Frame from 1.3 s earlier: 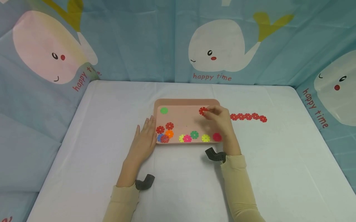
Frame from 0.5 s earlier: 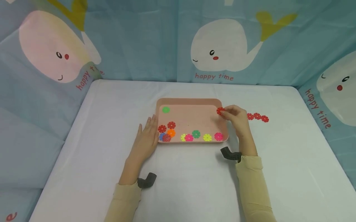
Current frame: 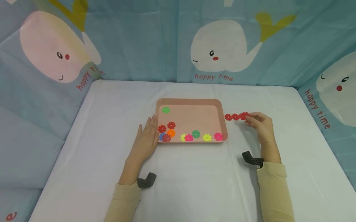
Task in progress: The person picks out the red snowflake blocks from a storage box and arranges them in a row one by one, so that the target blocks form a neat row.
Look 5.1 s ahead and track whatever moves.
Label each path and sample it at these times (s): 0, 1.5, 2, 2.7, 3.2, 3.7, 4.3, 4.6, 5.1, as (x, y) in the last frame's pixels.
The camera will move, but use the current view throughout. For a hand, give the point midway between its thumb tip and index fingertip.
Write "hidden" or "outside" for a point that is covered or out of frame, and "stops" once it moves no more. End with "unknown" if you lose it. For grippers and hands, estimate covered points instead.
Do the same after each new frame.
red snowflake block: (245, 115) (274, 120) (272, 118) (269, 117) (268, 117) (273, 118) (272, 116) stops
right hand: (245, 116) (275, 119) (274, 117) (272, 118) (270, 118) (272, 118) (273, 116) (272, 115) (270, 115)

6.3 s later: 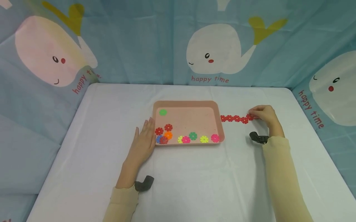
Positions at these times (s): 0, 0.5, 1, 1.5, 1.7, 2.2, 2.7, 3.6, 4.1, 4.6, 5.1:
red snowflake block: (164, 140) (164, 140) (164, 140) (164, 140) (164, 140) (164, 140) (164, 140) (164, 138) (174, 132) (190, 125) (218, 120)
right hand: (248, 111) (240, 111) (212, 114) (185, 123) (177, 128) (162, 135) (159, 140) (160, 140) (170, 132) (187, 125) (216, 119)

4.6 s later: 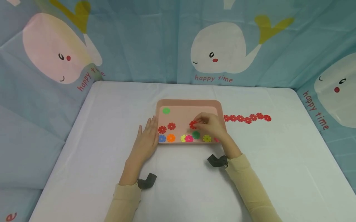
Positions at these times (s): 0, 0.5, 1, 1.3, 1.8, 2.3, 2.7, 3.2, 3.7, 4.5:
red snowflake block: (193, 125) (222, 120) (240, 119) (250, 119) (260, 120) (268, 121) (277, 122) stops
right hand: (190, 124) (220, 119) (239, 118) (248, 119) (260, 119) (269, 119) (277, 122) (278, 121) (279, 121) (282, 119)

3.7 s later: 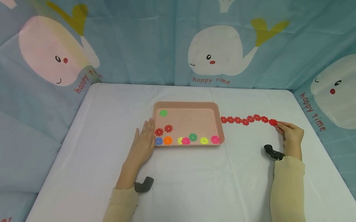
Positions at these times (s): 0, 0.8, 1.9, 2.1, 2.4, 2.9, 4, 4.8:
right hand: (277, 122) (279, 121) (246, 123) (245, 122) (243, 122) (231, 118) (181, 122) (166, 128)

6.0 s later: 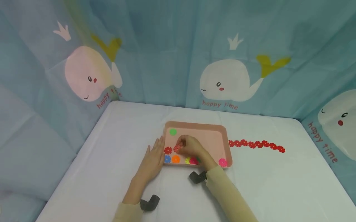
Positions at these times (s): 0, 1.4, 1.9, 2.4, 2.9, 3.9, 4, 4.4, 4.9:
red snowflake block: (177, 149) (211, 139) (224, 139) (229, 138) (240, 137) (267, 142) (270, 143) (280, 146) (282, 145)
right hand: (173, 150) (208, 141) (221, 140) (228, 138) (239, 137) (266, 142) (270, 143) (279, 146) (281, 145)

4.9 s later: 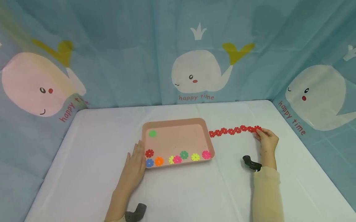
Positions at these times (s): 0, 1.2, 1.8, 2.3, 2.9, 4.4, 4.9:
red snowflake block: (258, 129) (265, 132) (265, 131) (264, 129) hidden hidden hidden
right hand: (257, 128) (266, 132) (266, 130) (266, 128) (263, 127) (177, 135) (151, 144)

